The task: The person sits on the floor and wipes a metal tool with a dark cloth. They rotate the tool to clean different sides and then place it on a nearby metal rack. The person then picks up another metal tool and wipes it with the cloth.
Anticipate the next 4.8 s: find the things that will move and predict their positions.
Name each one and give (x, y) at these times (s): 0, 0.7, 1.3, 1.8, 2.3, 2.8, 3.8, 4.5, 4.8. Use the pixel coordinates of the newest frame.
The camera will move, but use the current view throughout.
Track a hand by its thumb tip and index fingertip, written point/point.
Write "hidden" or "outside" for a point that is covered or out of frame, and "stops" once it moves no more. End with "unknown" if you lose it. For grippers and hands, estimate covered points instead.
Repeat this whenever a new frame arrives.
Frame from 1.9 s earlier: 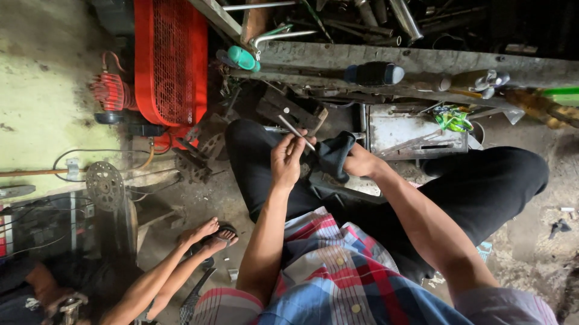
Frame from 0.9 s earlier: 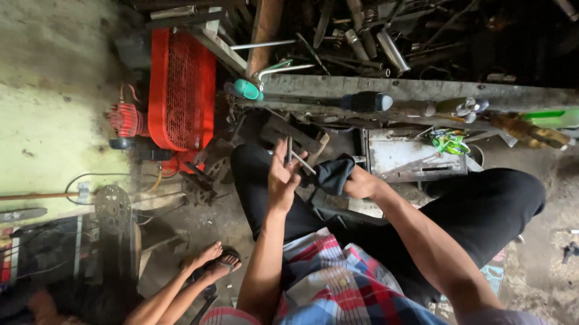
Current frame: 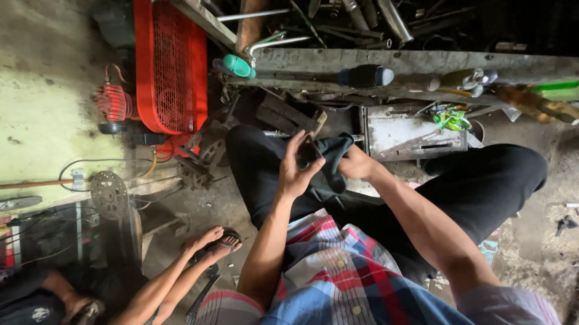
metal T-handle socket wrench: (315, 148) (317, 154) (311, 152) (312, 155) (308, 145) (298, 135) (277, 138) (296, 146) (294, 147)
dark cloth: (333, 158) (334, 151) (328, 157) (330, 153) (332, 146) (340, 143) (340, 146) (335, 152) (332, 155)
left hand: (323, 162)/(304, 131) (319, 161)/(314, 147) (309, 141)/(311, 130) (310, 156)/(308, 167) (305, 141)/(307, 155) (258, 133)/(268, 138) (275, 138)/(276, 131) (297, 147)/(300, 141) (296, 149)/(298, 142)
right hand: (329, 161)/(321, 157) (329, 155)/(321, 151) (328, 168)/(320, 161) (329, 163)/(323, 153) (327, 155)/(327, 147) (336, 155)/(332, 149) (337, 144)/(329, 142) (332, 156)/(327, 157) (330, 163)/(324, 160)

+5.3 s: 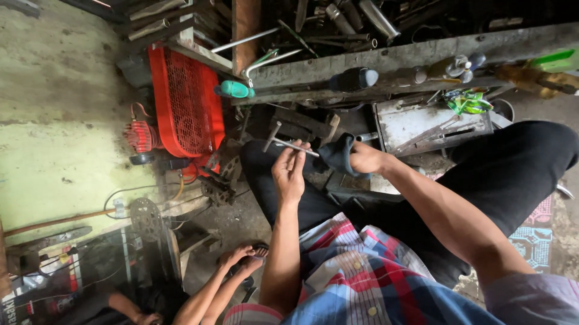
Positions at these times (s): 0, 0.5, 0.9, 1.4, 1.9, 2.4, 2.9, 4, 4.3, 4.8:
metal T-handle socket wrench: (299, 149) (302, 149) (303, 151) (300, 152) (302, 157) (309, 152) (310, 153) (328, 141) (325, 141) (316, 139)
dark cloth: (337, 154) (336, 155) (336, 155) (335, 154) (335, 159) (336, 160) (337, 160) (348, 142) (343, 139) (341, 139)
left hand: (301, 152)/(300, 141) (300, 153)/(300, 144) (304, 154)/(301, 146) (299, 155)/(294, 148) (303, 158)/(301, 150) (308, 156)/(307, 148) (291, 151)/(290, 141) (330, 157)/(326, 149) (323, 153)/(318, 149) (313, 151)/(309, 148)
right hand: (334, 160)/(327, 157) (336, 165)/(330, 163) (337, 165)/(329, 160) (338, 164)/(329, 160) (337, 167)/(327, 163) (335, 165)/(327, 163) (338, 167)/(326, 163) (342, 147)/(337, 144) (339, 147)/(333, 144) (342, 141)/(334, 135)

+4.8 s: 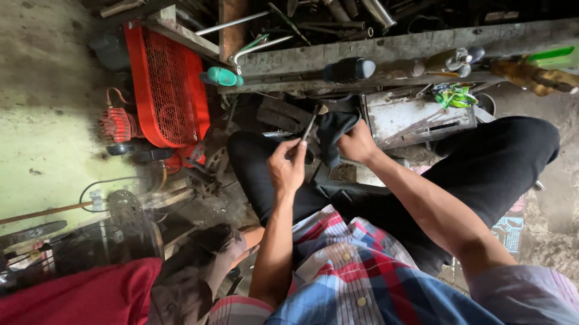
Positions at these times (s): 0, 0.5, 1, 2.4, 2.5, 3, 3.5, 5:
metal T-handle socket wrench: (308, 132) (310, 150) (310, 141) (307, 140) (307, 139) (326, 145) (324, 144) (313, 140)
dark cloth: (334, 132) (328, 147) (333, 144) (334, 133) (336, 135) (338, 121) (337, 129) (341, 129)
left hand: (305, 144)/(301, 141) (309, 152)/(307, 144) (313, 150)/(311, 142) (303, 138)/(297, 139) (303, 138)/(297, 139) (322, 144)/(316, 144) (322, 141)/(314, 139) (304, 156)/(303, 160)
right hand: (335, 134)/(326, 128) (331, 153)/(328, 151) (332, 144)/(324, 145) (335, 140)/(327, 134) (333, 139)/(328, 133) (336, 133)/(330, 128) (335, 136)/(330, 133) (341, 129)/(334, 132)

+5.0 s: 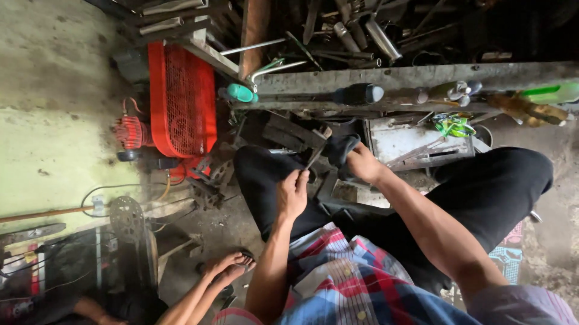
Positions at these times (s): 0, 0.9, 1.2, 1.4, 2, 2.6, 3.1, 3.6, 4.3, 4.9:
metal T-handle socket wrench: (315, 157) (322, 181) (303, 165) (314, 169) (316, 174) (313, 177) (319, 180) (315, 183) (313, 183) (317, 179)
dark cloth: (341, 149) (340, 149) (337, 157) (346, 160) (344, 155) (338, 153) stops
left hand: (306, 171)/(304, 176) (309, 188)/(307, 191) (296, 175)/(292, 182) (306, 178)/(303, 181) (307, 181)/(306, 183) (306, 182)/(304, 180) (313, 186)/(312, 185) (311, 188)/(315, 190) (309, 189)/(311, 193) (311, 184)/(308, 192)
right hand: (341, 149)/(335, 151) (338, 155)/(337, 155) (339, 166)/(336, 163) (340, 155)/(334, 154) (345, 159)/(342, 163) (344, 160)/(340, 163) (341, 159)/(338, 162) (338, 154)/(333, 155) stops

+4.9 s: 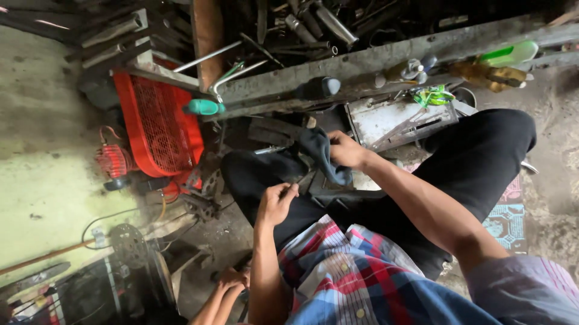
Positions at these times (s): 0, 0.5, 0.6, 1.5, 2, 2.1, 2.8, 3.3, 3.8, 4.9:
metal T-handle socket wrench: (301, 180) (302, 182) (303, 181) (285, 172) (285, 169) (286, 170) (291, 173) (287, 169) (283, 168) (302, 169)
left hand: (296, 186)/(295, 195) (298, 187)/(296, 193) (297, 187)/(296, 193) (281, 181)/(284, 186) (281, 178)/(278, 190) (282, 178)/(278, 189) (288, 177)/(286, 183) (284, 177)/(282, 185) (280, 177)/(284, 182) (298, 179)/(299, 186)
right hand: (321, 150)/(316, 152) (321, 148)/(319, 148) (321, 148)/(320, 148) (324, 150)/(322, 147) (316, 160)/(314, 159) (317, 160)/(314, 158) (318, 150)/(311, 149) (316, 156)/(315, 140) (314, 157)/(308, 150) (319, 147)/(314, 138)

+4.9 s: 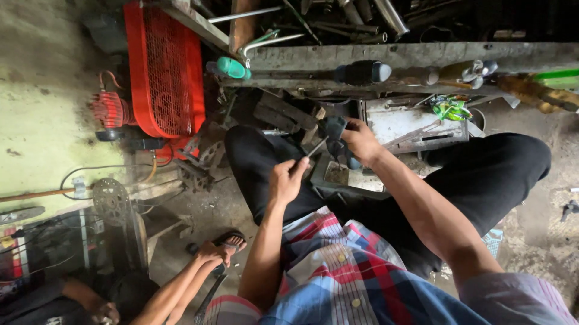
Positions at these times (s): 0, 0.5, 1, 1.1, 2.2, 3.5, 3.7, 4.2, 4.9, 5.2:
metal T-handle socket wrench: (313, 152) (327, 158) (308, 150) (305, 149) (299, 149) (325, 153) (326, 152) (322, 152) (327, 148) (330, 151)
dark cloth: (335, 135) (335, 138) (332, 128) (328, 125) (325, 134) (329, 134) (329, 133) (328, 130) (333, 127) (336, 128)
left hand: (307, 161)/(306, 169) (318, 166)/(324, 178) (304, 159)/(315, 165) (302, 159)/(313, 165) (294, 159)/(304, 166) (324, 165)/(333, 169) (322, 166)/(332, 172) (319, 163)/(329, 165) (328, 170)/(323, 168) (335, 172)/(326, 167)
right hand: (335, 131)/(330, 122) (337, 120)/(328, 120) (330, 128)/(327, 123) (330, 127)/(329, 122) (327, 131)/(321, 133) (332, 123)/(325, 124) (332, 124)/(325, 124) (329, 124)/(322, 126) (332, 124)/(326, 123) (338, 118)/(331, 120)

